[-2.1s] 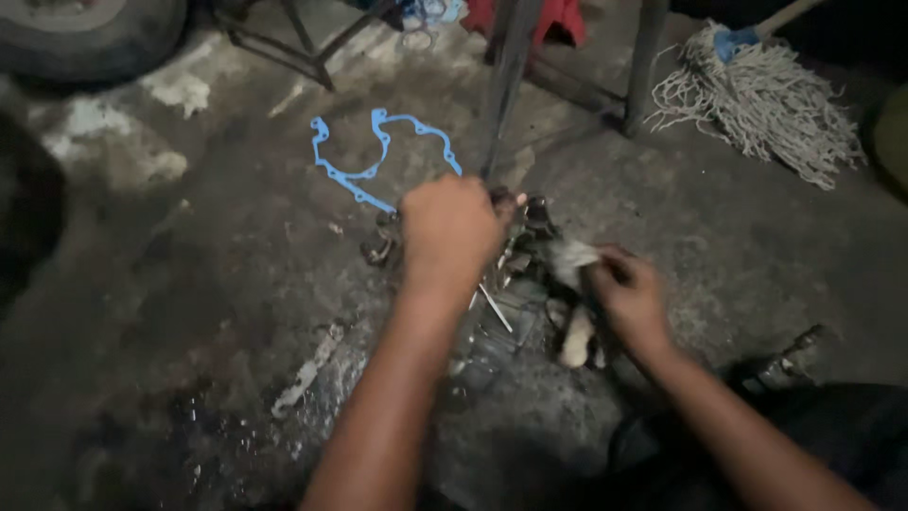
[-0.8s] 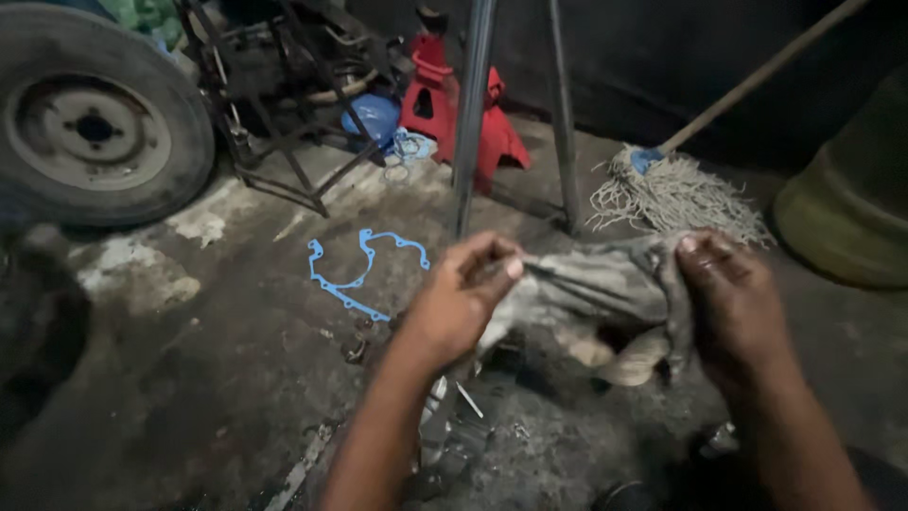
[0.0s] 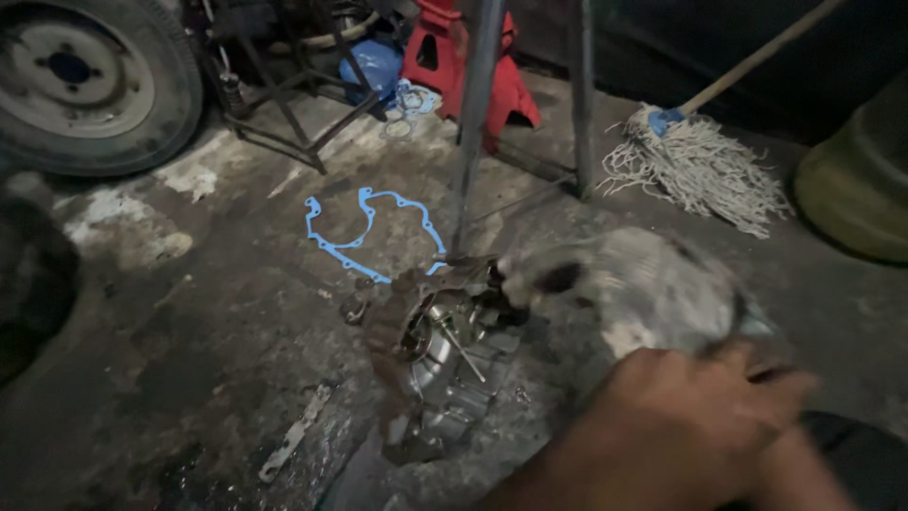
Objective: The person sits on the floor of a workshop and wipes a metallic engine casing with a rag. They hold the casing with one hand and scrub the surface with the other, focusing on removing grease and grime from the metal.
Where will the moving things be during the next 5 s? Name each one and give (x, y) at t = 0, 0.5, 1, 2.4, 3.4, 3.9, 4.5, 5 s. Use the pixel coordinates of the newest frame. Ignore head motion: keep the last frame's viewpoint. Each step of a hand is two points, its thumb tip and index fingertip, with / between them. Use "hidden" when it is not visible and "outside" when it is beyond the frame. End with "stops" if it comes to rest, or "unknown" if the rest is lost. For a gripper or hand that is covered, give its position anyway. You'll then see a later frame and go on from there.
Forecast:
metal engine casing: (443, 355) (443, 355) (411, 330) (375, 341) (397, 342) (386, 350) (389, 349) (394, 347)
dirty grey rag: (655, 291) (789, 281) (501, 310) (504, 314) (509, 309) (514, 308) (637, 270) (544, 319)
left hand: (772, 431)/(807, 376) (592, 331)/(619, 321) (467, 256)/(415, 274) (448, 243)/(413, 245) (461, 255)/(423, 256) (455, 255)/(424, 245) (452, 253)/(421, 253) (459, 261)/(426, 264)
right hand: (725, 288)/(666, 262) (693, 265)/(677, 262) (492, 342)/(515, 336) (473, 358)/(478, 344) (511, 368)/(490, 353) (500, 361)/(489, 337) (679, 274)/(675, 258) (510, 369)/(491, 350)

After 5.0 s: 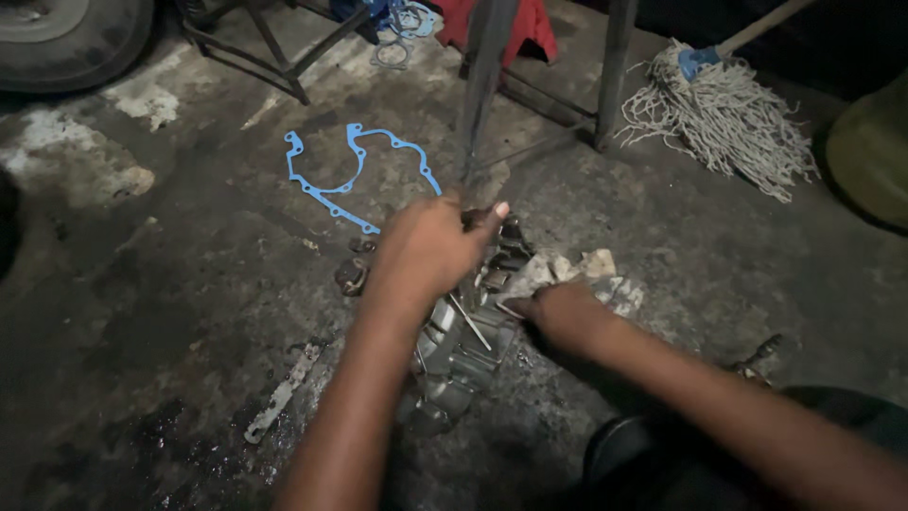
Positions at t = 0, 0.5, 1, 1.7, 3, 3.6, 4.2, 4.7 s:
metal engine casing: (448, 319) (442, 317) (445, 315) (448, 317) (443, 301) (447, 307) (448, 303) (455, 306)
dirty grey rag: (575, 275) (557, 281) (560, 278) (589, 329) (555, 268) (551, 308) (708, 220) (615, 267)
left hand: (504, 211)/(458, 213) (499, 226)/(451, 211) (501, 244)/(462, 211) (499, 249)/(460, 209) (501, 242)/(464, 215) (502, 237)/(463, 209) stops
right hand: (536, 327)/(514, 307) (543, 327)/(517, 297) (531, 321)/(498, 288) (613, 264)/(628, 272) (521, 294)/(503, 281) (557, 277)/(538, 267) (846, 179)/(826, 172) (543, 288)/(538, 276)

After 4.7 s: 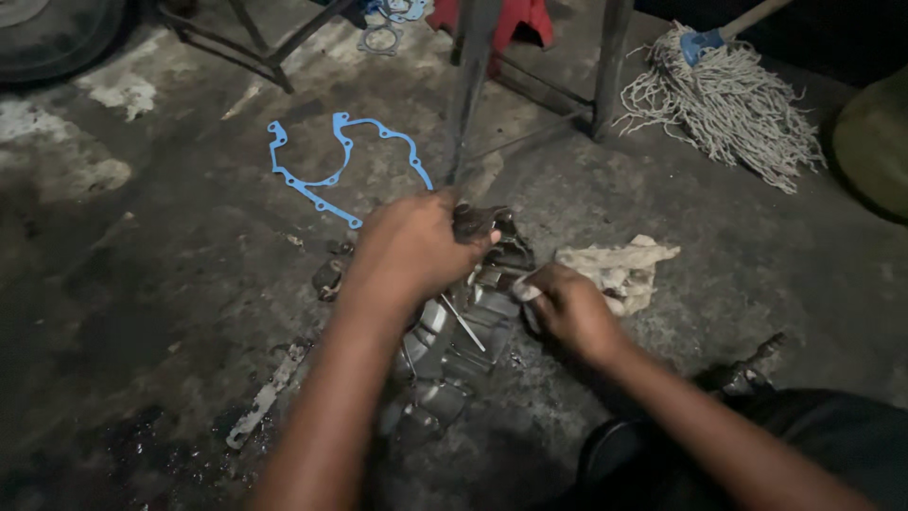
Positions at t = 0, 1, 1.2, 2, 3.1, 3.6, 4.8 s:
dirty grey rag: (613, 274) (599, 279) (601, 279) (604, 282) (581, 270) (605, 281) (583, 307)
left hand: (493, 241)/(449, 215) (492, 242)/(453, 221) (490, 241)/(449, 219) (491, 237)/(451, 222) (495, 236)/(455, 218) (492, 236)/(451, 220) (491, 284)/(495, 177)
right hand: (536, 295)/(532, 282) (499, 289)/(510, 275) (502, 294)/(513, 283) (510, 286)/(513, 277) (607, 231)/(603, 231) (532, 299)/(526, 284) (530, 344)/(518, 305)

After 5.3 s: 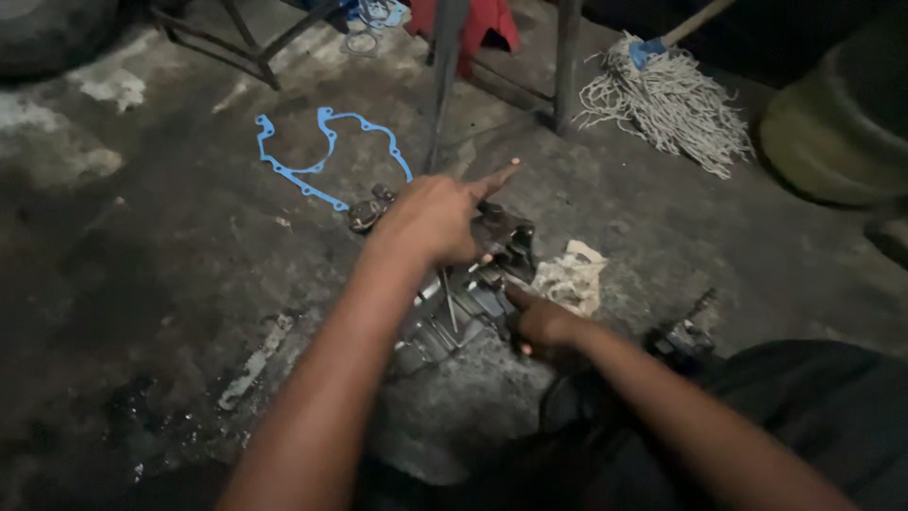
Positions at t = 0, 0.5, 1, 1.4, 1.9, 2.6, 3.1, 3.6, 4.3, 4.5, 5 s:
metal engine casing: (447, 288) (440, 295) (436, 293) (426, 290) (441, 264) (428, 264) (407, 269) (419, 272) (437, 271) (432, 279) (455, 265)
dirty grey rag: (567, 281) (559, 295) (561, 294) (546, 311) (583, 282) (604, 261) (612, 267) (598, 267) (498, 317) (502, 329) (503, 320)
left hand: (479, 259)/(514, 163) (467, 261)/(499, 156) (463, 259)/(494, 172) (440, 248)/(469, 164) (454, 241)/(494, 141) (443, 243)/(462, 146) (400, 244)/(392, 165) (419, 251)/(416, 173) (434, 212)/(429, 198) (430, 230)/(422, 207) (441, 193)/(445, 192)
right hand: (519, 325)/(509, 289) (540, 322)/(540, 308) (510, 311)/(507, 294) (559, 333)/(555, 339) (620, 241)/(612, 250) (661, 232)/(649, 230) (664, 232)/(663, 235) (640, 236)/(637, 246) (424, 349)/(417, 326) (434, 359)/(426, 339) (416, 325)/(410, 297)

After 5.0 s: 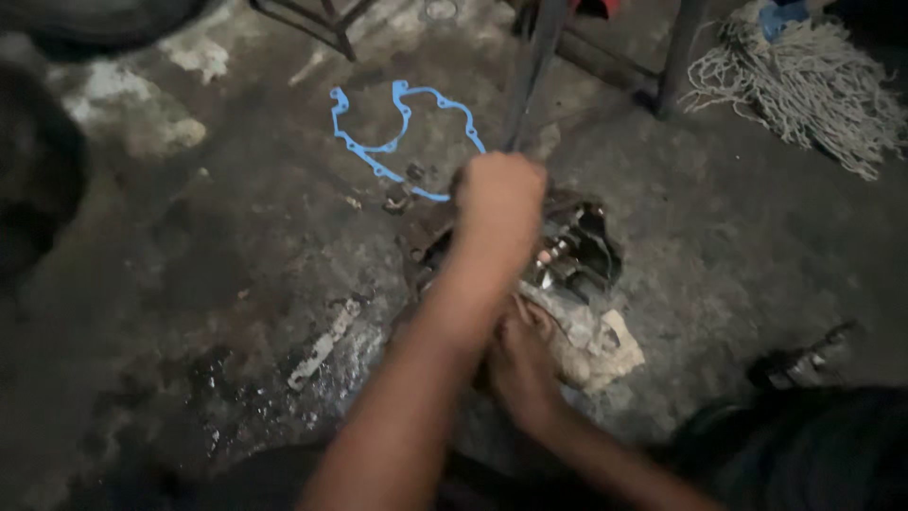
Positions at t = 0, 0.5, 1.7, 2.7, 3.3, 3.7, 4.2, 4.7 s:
metal engine casing: (528, 273) (497, 282) (510, 277) (496, 273) (494, 262) (490, 274) stops
dirty grey rag: (582, 341) (566, 350) (566, 362) (529, 280) (520, 282) (531, 343) (528, 352) (523, 357)
left hand: (517, 190)/(522, 188) (497, 228)/(500, 204) (508, 201)/(507, 201) (509, 221)/(512, 181) (506, 247)/(504, 183) (502, 248)/(499, 186) stops
right hand: (481, 336)/(476, 306) (500, 380)/(484, 343) (495, 345)/(487, 311) (521, 311)/(514, 291) (527, 300)/(518, 281) (533, 287)/(526, 274) (537, 290)/(527, 276) (535, 313)/(528, 289)

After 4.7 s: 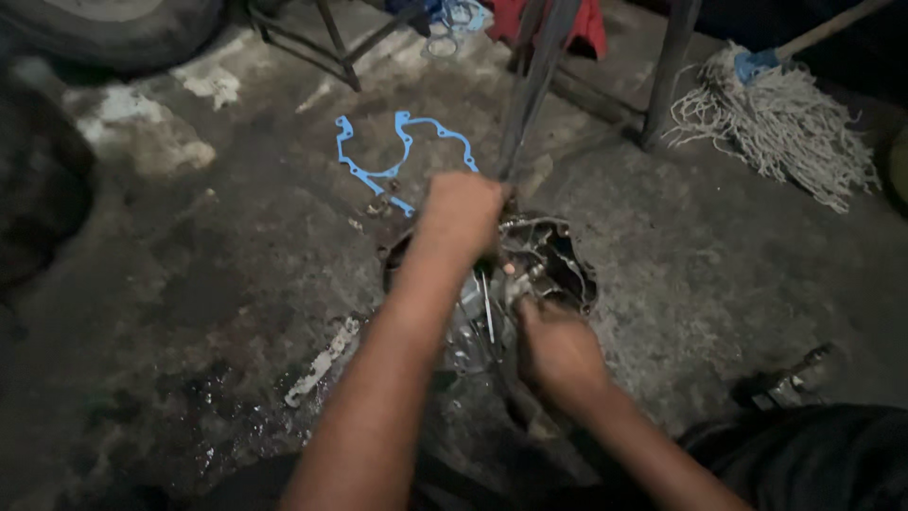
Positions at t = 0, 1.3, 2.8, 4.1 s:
metal engine casing: (488, 291) (490, 287) (480, 278) (517, 295)
dirty grey rag: (522, 372) (525, 363) (567, 249) (613, 291)
left hand: (501, 269)/(495, 209) (501, 268)/(502, 204) (497, 264)/(495, 197) (519, 230)/(518, 224)
right hand: (534, 329)/(527, 305) (529, 322)/(529, 303) (516, 324)/(512, 311) (538, 301)/(534, 292)

